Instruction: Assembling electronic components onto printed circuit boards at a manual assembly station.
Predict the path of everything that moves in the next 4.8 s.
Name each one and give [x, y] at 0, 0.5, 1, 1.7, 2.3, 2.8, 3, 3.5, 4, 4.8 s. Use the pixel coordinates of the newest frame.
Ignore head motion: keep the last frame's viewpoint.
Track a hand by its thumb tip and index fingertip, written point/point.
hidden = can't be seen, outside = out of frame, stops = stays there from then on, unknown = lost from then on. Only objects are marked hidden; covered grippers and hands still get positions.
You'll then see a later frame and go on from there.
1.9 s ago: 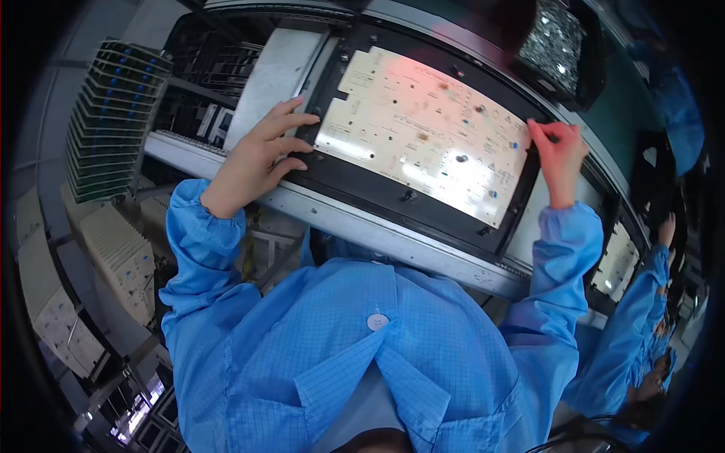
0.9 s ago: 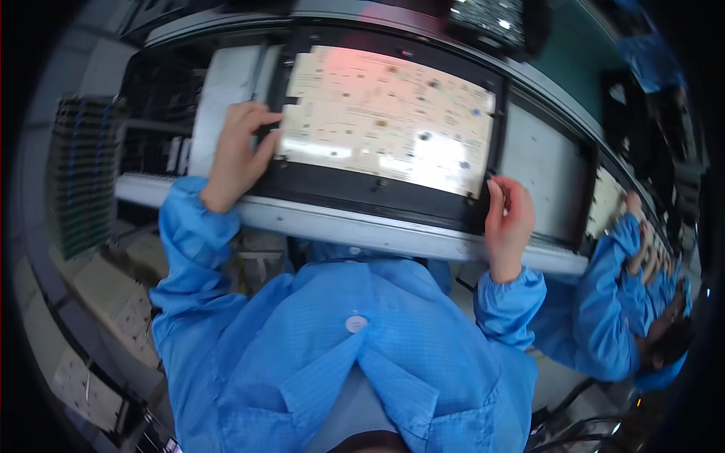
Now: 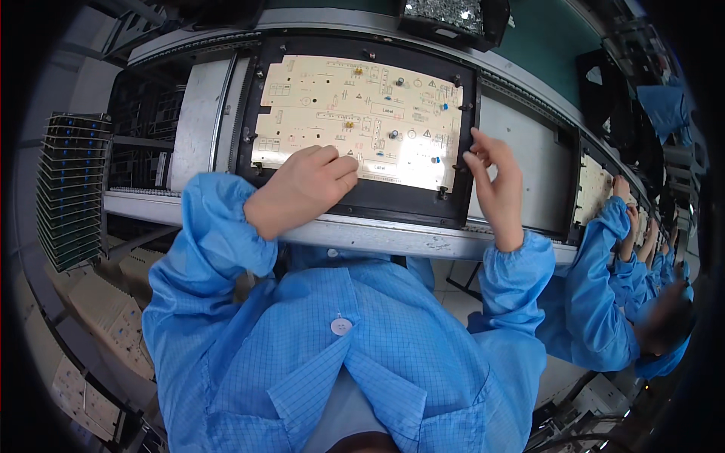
left hand: [332, 188]/[350, 176] [298, 48]/[295, 38] [284, 60]/[290, 52] [272, 83]/[275, 75] [251, 161]/[243, 128] [221, 141]/[213, 116] [340, 106]/[345, 91] [420, 114]/[418, 104] [428, 74]/[423, 74] [434, 78]/[426, 84]
right hand: [472, 155]/[471, 138] [372, 61]/[371, 56] [473, 88]/[470, 76] [417, 4]/outside [417, 75]/[413, 69] [450, 106]/[442, 99] [469, 99]/[462, 87] [491, 106]/[489, 96] [486, 104]/[483, 97] [485, 100]/[481, 94]

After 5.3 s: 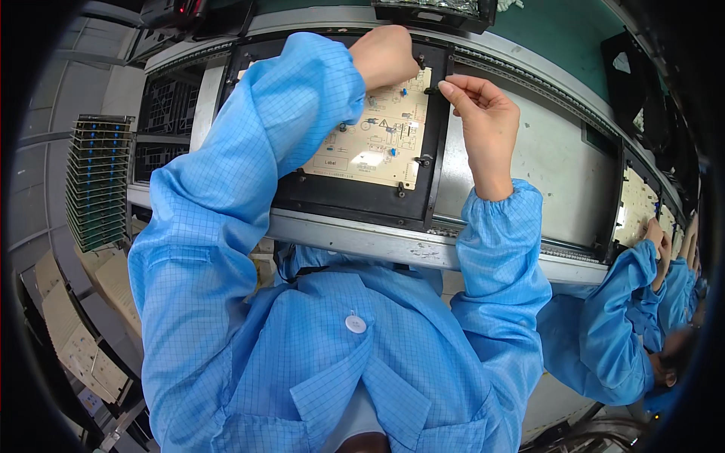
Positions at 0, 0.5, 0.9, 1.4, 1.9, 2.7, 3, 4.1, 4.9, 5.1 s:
left hand: [407, 71]/[395, 67] [383, 83]/[369, 77] [394, 72]/[399, 66] [402, 76]/[405, 71] [410, 66]/[409, 67] [414, 64]/[404, 61] [403, 74]/[398, 69] [393, 79]/[390, 77] [398, 69]/[400, 65] [403, 69]/[403, 66]
right hand: [444, 84]/[445, 76] [431, 69]/[449, 51] [434, 71]/[459, 51] [429, 70]/[451, 51] [427, 112]/[429, 108] [451, 85]/[452, 82] [450, 77]/[454, 71] [445, 74]/[460, 61] [438, 116]/[441, 112] [446, 110]/[448, 107]

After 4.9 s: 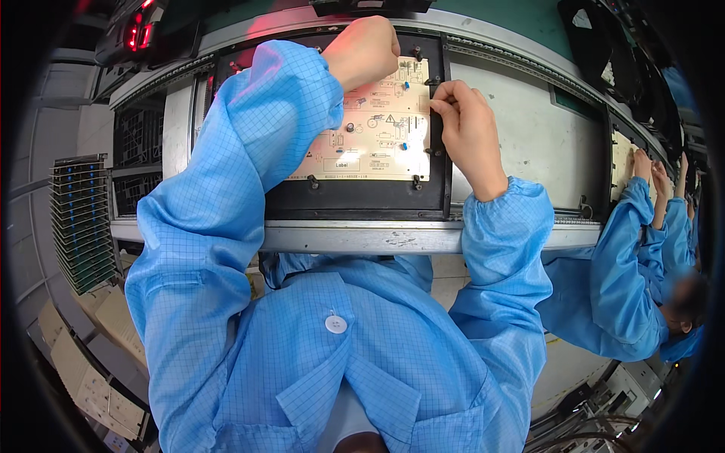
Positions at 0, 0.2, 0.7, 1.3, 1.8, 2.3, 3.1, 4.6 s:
cream printed circuit board: [342, 118] [342, 118] [342, 118] [342, 118] [433, 105] [444, 117] [568, 145] [568, 145]
black board carrier tray: [339, 125] [339, 125] [339, 125] [339, 125] [432, 112] [436, 116] [566, 148] [566, 148]
black board carrier tray: hidden hidden hidden hidden [177, 388] [223, 353] [179, 324] [252, 132]
left hand: [388, 59]/[387, 54] [392, 58]/[390, 55] [405, 58]/[402, 57] [406, 152]/[407, 109] [145, 188]/[116, 178] [225, 394]/[229, 398] [189, 390]/[189, 379] [95, 273]/[83, 274]
right hand: [436, 102]/[439, 97] [444, 95]/[446, 92] [452, 91]/[452, 88] [462, 106]/[474, 82] [522, 117]/[537, 94] [301, 141]/[285, 108] [232, 306]/[197, 276] [301, 160]/[295, 129]

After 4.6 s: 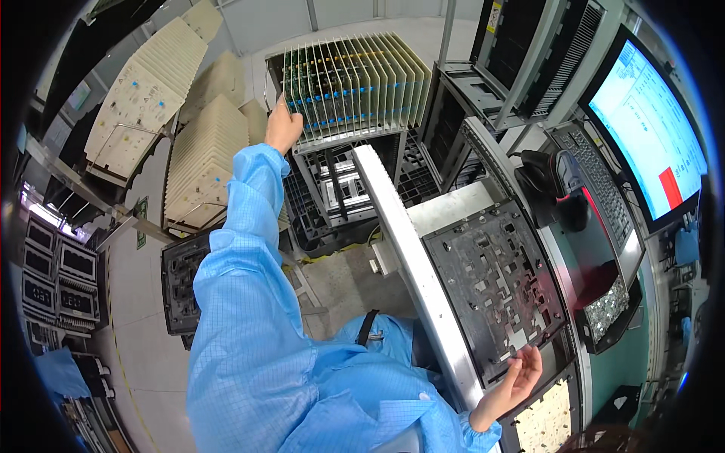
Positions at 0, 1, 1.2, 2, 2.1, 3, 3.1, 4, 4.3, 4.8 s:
cream printed circuit board: [287, 85] [537, 270] [525, 277] [490, 292] [493, 298] stops
left hand: [292, 112]/[286, 91] [502, 168]/[503, 125] [513, 199]/[520, 186] [486, 226]/[505, 213] [491, 238]/[514, 226] [472, 304]/[476, 305] [474, 304]/[478, 305] [443, 244]/[453, 245] [454, 239]/[467, 240] [485, 225]/[493, 222]
right hand: [522, 361]/[534, 347] [546, 342]/[559, 320] [546, 336]/[561, 319] [542, 342]/[568, 327] [550, 345]/[573, 330] [511, 373]/[523, 363] [509, 369]/[521, 362] [502, 362]/[504, 367] [497, 346]/[502, 340] [490, 347]/[498, 337]

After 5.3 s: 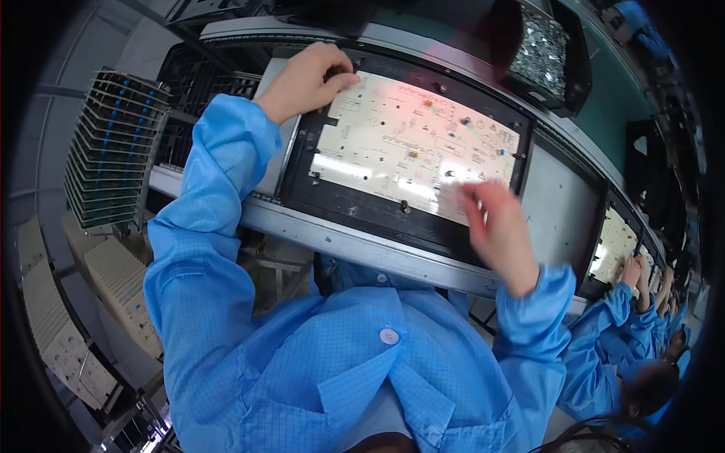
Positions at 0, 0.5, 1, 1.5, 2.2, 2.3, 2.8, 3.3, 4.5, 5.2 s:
left hand: [351, 79]/[346, 69] [358, 71]/[362, 65] [451, 75]/[473, 65] [523, 38]/[522, 35] [482, 140]/[482, 140] [474, 151]/[474, 150] [458, 143]/[457, 139] [495, 131]/[494, 124] [498, 148]/[496, 140] [475, 153]/[478, 152]
right hand: [467, 200]/[465, 187] [445, 98]/[440, 89] [523, 133]/[521, 117] [530, 118]/[537, 109] [522, 59]/[522, 56] [528, 52]/[531, 50] [481, 169]/[477, 160] [491, 176]/[487, 170] [546, 155]/[539, 148] [517, 139]/[529, 127]

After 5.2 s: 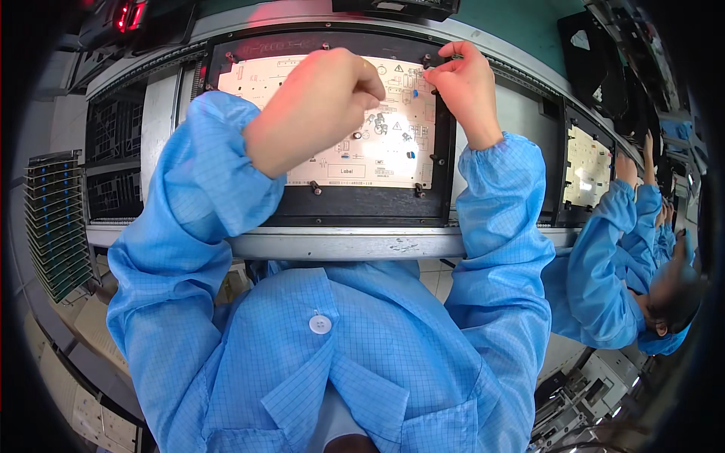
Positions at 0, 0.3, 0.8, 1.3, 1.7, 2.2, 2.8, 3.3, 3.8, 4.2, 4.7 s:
left hand: [366, 103]/[373, 100] [342, 90]/[345, 86] [357, 76]/[348, 79] [396, 68]/[385, 78] [366, 58]/[354, 67] [373, 59]/[370, 62] [334, 41]/[331, 40] [321, 99]/[319, 93] [320, 98]/[319, 96] [277, 129]/[281, 123] [323, 130]/[328, 121]
right hand: [431, 71]/[443, 55] [433, 69]/[444, 53] [414, 136]/[416, 129] [415, 133]/[419, 127] [399, 132]/[401, 119] [436, 94]/[436, 94] [405, 93]/[393, 91] [398, 71]/[402, 57] [398, 64]/[410, 47] [384, 132]/[388, 129] [377, 133]/[380, 129]

